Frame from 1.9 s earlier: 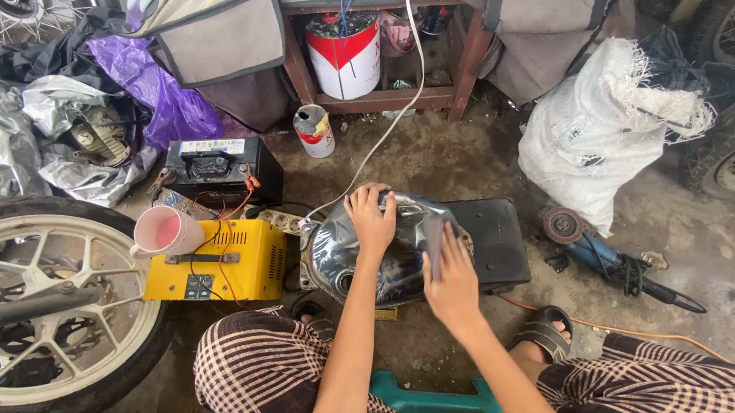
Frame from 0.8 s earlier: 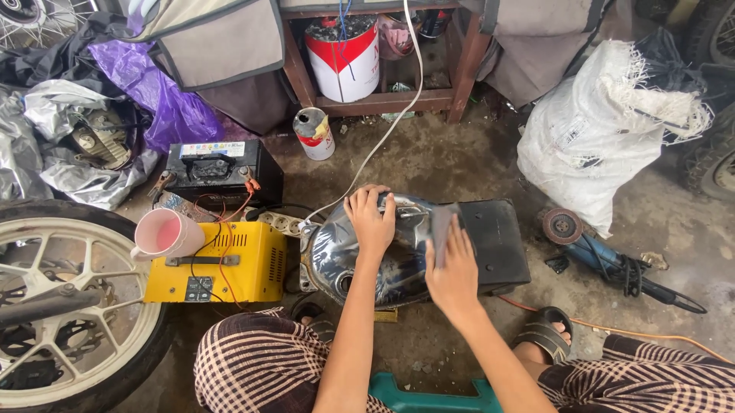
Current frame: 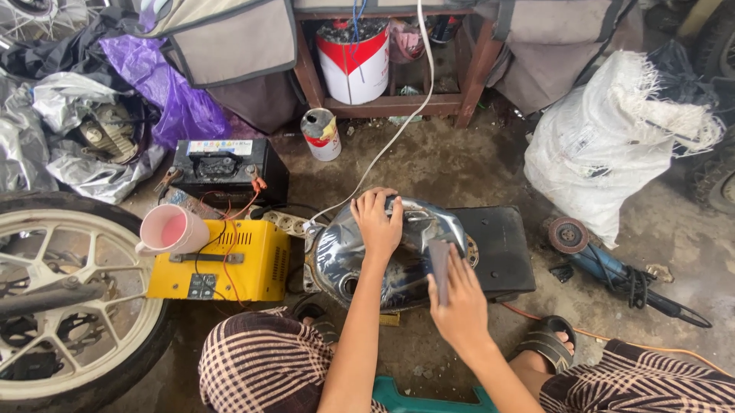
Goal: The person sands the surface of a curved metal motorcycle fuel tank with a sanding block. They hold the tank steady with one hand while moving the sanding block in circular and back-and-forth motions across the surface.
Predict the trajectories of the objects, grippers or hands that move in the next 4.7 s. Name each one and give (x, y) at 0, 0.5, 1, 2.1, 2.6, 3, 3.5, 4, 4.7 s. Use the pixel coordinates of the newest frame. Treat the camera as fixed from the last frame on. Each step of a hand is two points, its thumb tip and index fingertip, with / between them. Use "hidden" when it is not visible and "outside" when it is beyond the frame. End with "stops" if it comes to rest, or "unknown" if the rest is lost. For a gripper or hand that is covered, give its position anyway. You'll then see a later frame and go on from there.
gray sandpaper sheet: (439, 265) (433, 271) (432, 272) (434, 269) (435, 266) (455, 237) (455, 231) (458, 226) (452, 230)
right hand: (428, 279)/(441, 251) (423, 280)/(433, 259) (421, 281)/(429, 260) (424, 278)/(433, 261) (425, 281)/(435, 249) (443, 249)/(455, 232) (443, 240)/(453, 222) (446, 235)/(456, 219) (442, 238)/(450, 223)

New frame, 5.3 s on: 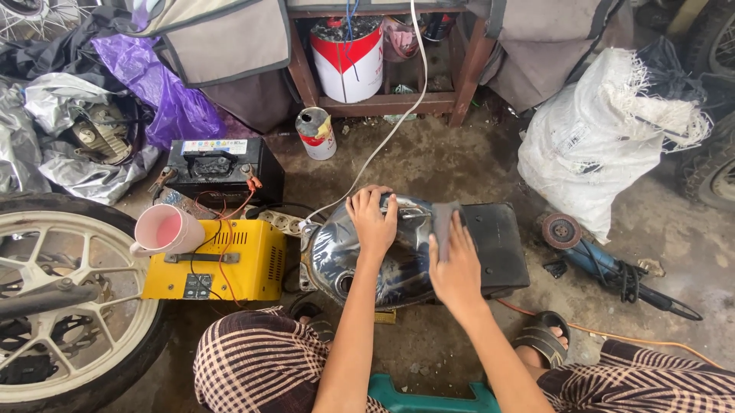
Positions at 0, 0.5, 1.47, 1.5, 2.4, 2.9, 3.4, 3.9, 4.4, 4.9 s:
gray sandpaper sheet: (443, 227) (446, 219) (435, 246) (441, 239) (436, 252) (443, 241) (454, 230) (456, 230) (444, 225) (436, 243)
right hand: (430, 236)/(443, 220) (437, 227)/(447, 213) (426, 255)/(435, 238) (430, 249)/(439, 234) (425, 266)/(436, 246) (430, 254)/(441, 237) (444, 239)/(453, 224) (445, 240)/(452, 219) (434, 234)/(440, 219) (428, 252)/(436, 234)

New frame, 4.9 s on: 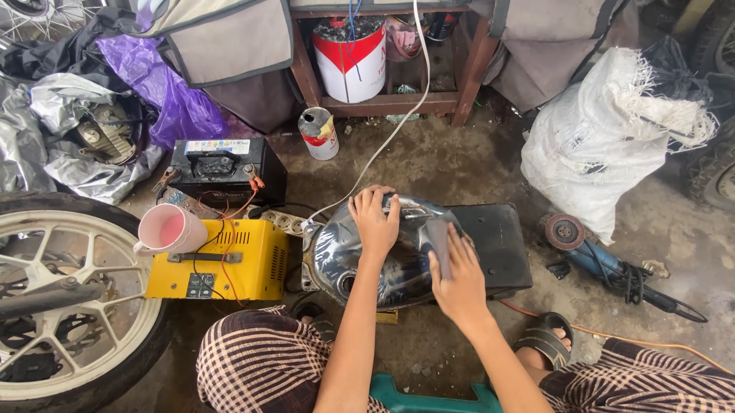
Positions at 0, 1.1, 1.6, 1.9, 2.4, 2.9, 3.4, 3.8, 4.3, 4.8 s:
gray sandpaper sheet: (438, 244) (433, 262) (434, 267) (458, 233) (454, 240) (451, 268) (448, 272) (447, 225) (432, 240) (453, 223)
right hand: (429, 254)/(437, 236) (421, 271)/(430, 252) (425, 282)/(432, 249) (447, 242)/(459, 217) (437, 252)/(449, 227) (424, 277)/(448, 246) (414, 289)/(448, 248) (417, 244)/(444, 212) (409, 255)/(432, 220) (444, 231)/(451, 212)

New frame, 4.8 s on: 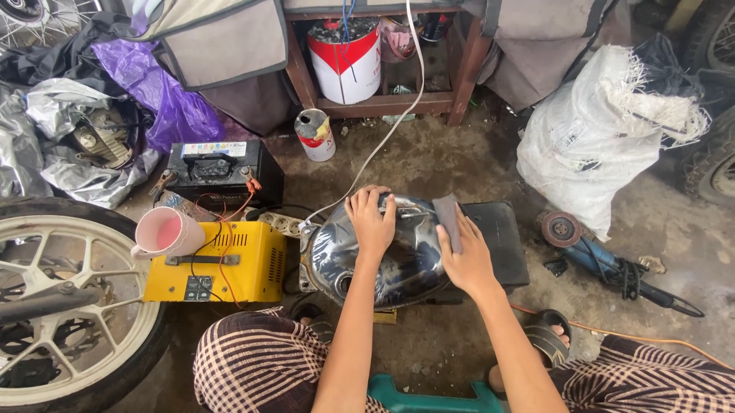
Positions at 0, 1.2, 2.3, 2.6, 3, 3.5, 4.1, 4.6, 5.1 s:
gray sandpaper sheet: (448, 220) (453, 224) (444, 234) (440, 245) (428, 260) (437, 241) (435, 249) (452, 217) (457, 216)
right hand: (439, 229)/(446, 210) (444, 231)/(449, 211) (434, 245)/(440, 225) (430, 251)/(433, 231) (421, 272)/(425, 239) (428, 250)/(434, 232) (428, 257)/(430, 236) (440, 223)/(449, 210) (441, 219)/(454, 213)

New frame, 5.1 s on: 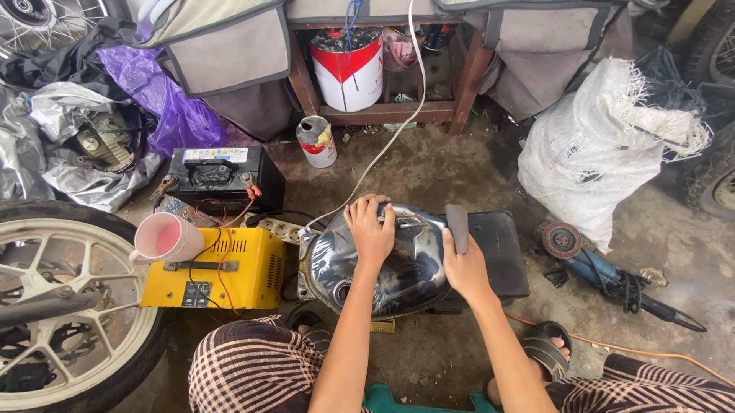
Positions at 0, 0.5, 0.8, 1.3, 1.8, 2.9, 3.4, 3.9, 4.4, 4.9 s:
gray sandpaper sheet: (457, 227) (464, 236) (465, 235) (472, 242) (493, 279) (444, 278) (430, 296) (434, 281) (445, 276) (470, 272)
shiny metal motorcycle fuel tank: (386, 260) (385, 258) (386, 256) (390, 257) (408, 260) (411, 259) (408, 264) (408, 258) stops
left hand: (390, 206)/(388, 203) (337, 200)/(324, 195) (306, 217)/(308, 234) (302, 220)/(305, 236) (330, 200)/(334, 217) (349, 197)/(328, 197) (429, 239)/(424, 215) (437, 267)/(423, 246) (450, 268)/(438, 246) (464, 272)/(459, 243)
right hand: (440, 230)/(454, 223) (424, 236)/(455, 221) (423, 233)/(456, 226) (435, 234)/(464, 232) (470, 270)/(479, 267) (410, 298)/(448, 254) (402, 314)/(427, 268) (417, 310)/(426, 259) (451, 316)/(444, 275) (480, 275)/(492, 257)

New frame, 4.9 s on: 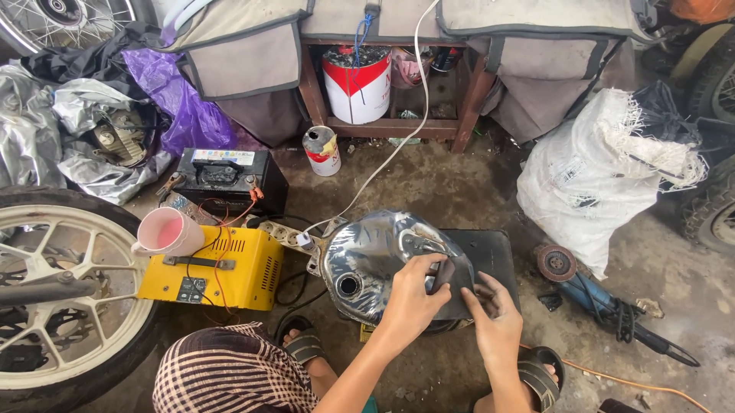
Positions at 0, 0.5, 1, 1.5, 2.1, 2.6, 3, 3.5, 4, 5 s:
gray sandpaper sheet: (455, 287) (455, 310) (455, 315) (455, 320) (432, 300) (424, 286) (405, 288) (394, 286) (391, 294) (401, 297)
left hand: (448, 285)/(446, 257) (441, 293)/(464, 287) (471, 302)/(483, 290) (469, 334)/(472, 295) (452, 341)/(454, 297) (446, 318)/(436, 275) (445, 321)/(426, 276) (416, 297)/(393, 267) (414, 295)/(395, 276) (429, 304)/(411, 281)
right hand: (465, 290)/(479, 273) (456, 291)/(447, 285) (446, 322)/(457, 335) (457, 295)/(447, 299) (452, 283)/(454, 282) (484, 279)/(478, 270) (474, 280)/(471, 261) (462, 277)/(480, 258) (458, 275)/(480, 258) (447, 272)/(467, 244)

